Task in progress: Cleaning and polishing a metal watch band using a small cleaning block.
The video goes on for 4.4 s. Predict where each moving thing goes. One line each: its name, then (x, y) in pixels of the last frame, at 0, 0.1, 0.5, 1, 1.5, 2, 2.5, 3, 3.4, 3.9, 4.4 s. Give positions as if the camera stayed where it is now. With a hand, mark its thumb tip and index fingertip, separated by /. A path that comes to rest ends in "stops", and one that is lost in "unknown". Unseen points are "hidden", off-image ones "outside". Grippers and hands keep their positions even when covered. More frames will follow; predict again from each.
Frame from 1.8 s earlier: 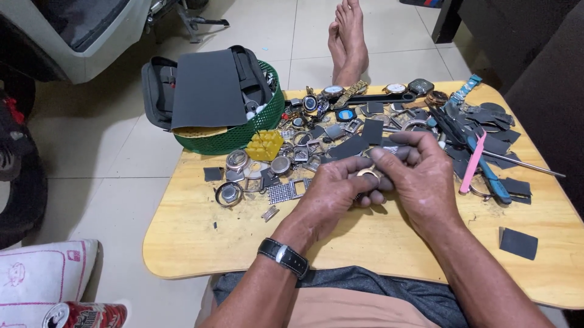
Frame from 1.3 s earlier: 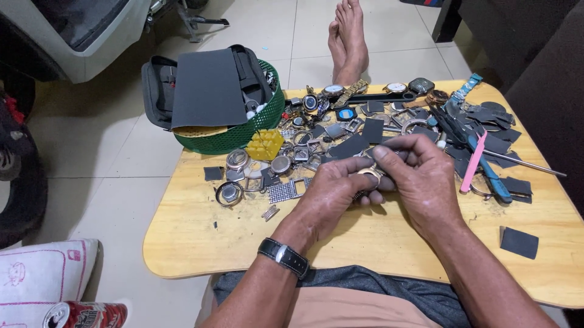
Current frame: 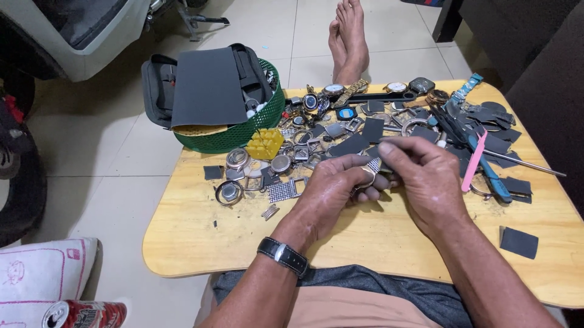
metal watch with link band: (370, 170) (369, 172) (371, 173) (374, 173) (382, 169) (382, 171) (386, 171) (381, 172) (374, 170) (382, 171) (378, 171)
small dark sandpaper piece: (385, 161) (385, 161) (387, 158) (389, 154) (391, 151) (389, 142) (393, 152) (389, 142) hidden hidden hidden
left hand: (368, 177)/(378, 164) (369, 176)/(377, 163) (370, 179)/(378, 166) (374, 178)/(381, 166) (379, 175)/(384, 170) (381, 174)/(384, 174) (383, 178)/(386, 177) (379, 177)/(382, 176) (373, 172)/(380, 173) (377, 176)/(385, 177) (374, 176)/(383, 177)
right hand: (382, 147)/(387, 140) (376, 149)/(383, 141) (380, 147)/(392, 133) (370, 150)/(387, 134) (395, 140)/(405, 134) (387, 143)/(400, 131) (393, 141)/(407, 130) (386, 144)/(400, 133) (379, 152)/(391, 132) (383, 145)/(396, 133) (376, 152)/(392, 133)

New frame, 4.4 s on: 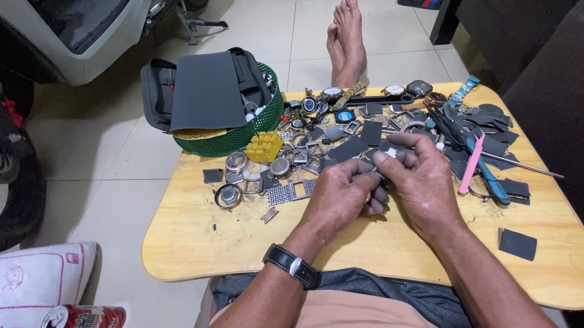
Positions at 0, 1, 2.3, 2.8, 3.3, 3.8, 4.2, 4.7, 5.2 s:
left hand: (372, 180)/(381, 181) (369, 177)/(379, 177) (375, 180)/(385, 181) (371, 176)/(381, 178) (364, 171)/(377, 173) (379, 185)/(388, 174) (380, 189)/(384, 169) stops
right hand: (374, 156)/(390, 137) (371, 155)/(384, 141) (384, 148)/(396, 138) (376, 155)/(390, 139) (367, 163)/(385, 139) (392, 143)/(406, 134) (372, 156)/(388, 136) (378, 145)/(392, 135) (366, 155)/(380, 144)

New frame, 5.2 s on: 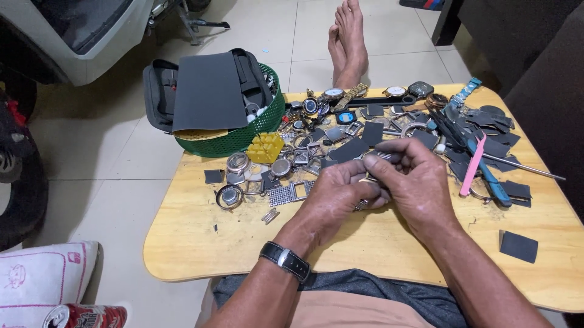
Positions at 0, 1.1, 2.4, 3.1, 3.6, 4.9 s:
left hand: (380, 193)/(384, 171) (373, 189)/(382, 168) (379, 183)/(378, 164) (378, 185)/(376, 163) (375, 183)/(374, 164) (374, 163)/(383, 179)
right hand: (367, 157)/(381, 145) (393, 145)/(401, 136) (380, 153)/(399, 137) (399, 142)/(411, 136) (397, 145)/(415, 133) (401, 147)/(407, 138)

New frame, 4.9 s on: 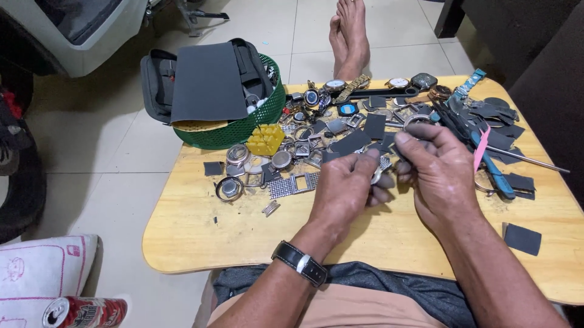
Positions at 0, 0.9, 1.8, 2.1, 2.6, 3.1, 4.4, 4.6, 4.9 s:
left hand: (375, 156)/(384, 172) (384, 171)/(390, 167) (380, 172)/(386, 164) (378, 174)/(386, 167) (381, 177)/(390, 168) (377, 174)/(387, 168) (380, 171)/(381, 153) (382, 170)/(381, 148) (376, 163)/(381, 173)
right hand: (403, 140)/(409, 130) (394, 138)/(410, 129) (379, 151)/(394, 131) (384, 147)/(401, 128) (402, 135)/(410, 128) (392, 140)/(399, 123) (393, 140)/(407, 134) stops

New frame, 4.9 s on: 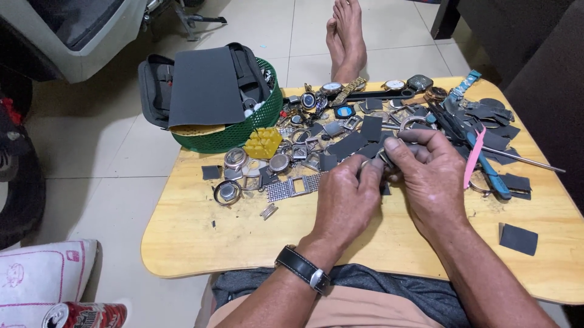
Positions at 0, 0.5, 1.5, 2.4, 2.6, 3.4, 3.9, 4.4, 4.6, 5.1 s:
metal watch with link band: (379, 161) (375, 170) (384, 169) (377, 168) (385, 172) (379, 170) (373, 169) (380, 169) (387, 168) (388, 166)
small dark sandpaper piece: (388, 148) (388, 148) (388, 148) (390, 150) (390, 150) hidden hidden (392, 150) (397, 149) (402, 150)
left hand: (374, 164)/(379, 174) (374, 178)/(387, 157) (383, 176)/(390, 174) (379, 172)/(388, 171) (385, 179)/(393, 174) (387, 175)/(389, 175) (380, 175)/(387, 168) (376, 178)/(389, 170) (385, 179)/(393, 175) (384, 174)/(389, 180)
right hand: (391, 141)/(405, 135) (379, 146)/(385, 136) (390, 142)/(400, 137) (381, 150)/(398, 132) (391, 144)/(404, 132) (387, 145)/(395, 134) (382, 152)/(391, 136) (390, 143)/(404, 128) (396, 140)/(404, 130) (398, 140)/(409, 125)

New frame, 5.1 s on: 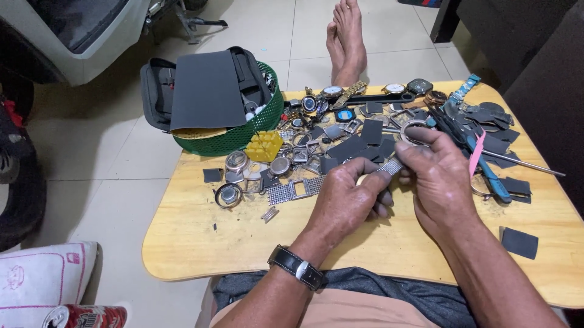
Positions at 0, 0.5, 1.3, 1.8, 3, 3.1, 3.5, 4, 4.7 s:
small dark sandpaper piece: (401, 154) (395, 155) (390, 155) (387, 154) hidden hidden hidden (389, 152) (389, 151)
right hand: (397, 144)/(408, 129) (391, 146)/(406, 126) (380, 155)/(385, 136) (383, 148)/(397, 131) (387, 150)/(405, 125) (381, 153)/(398, 128) (382, 148)/(396, 132) stops

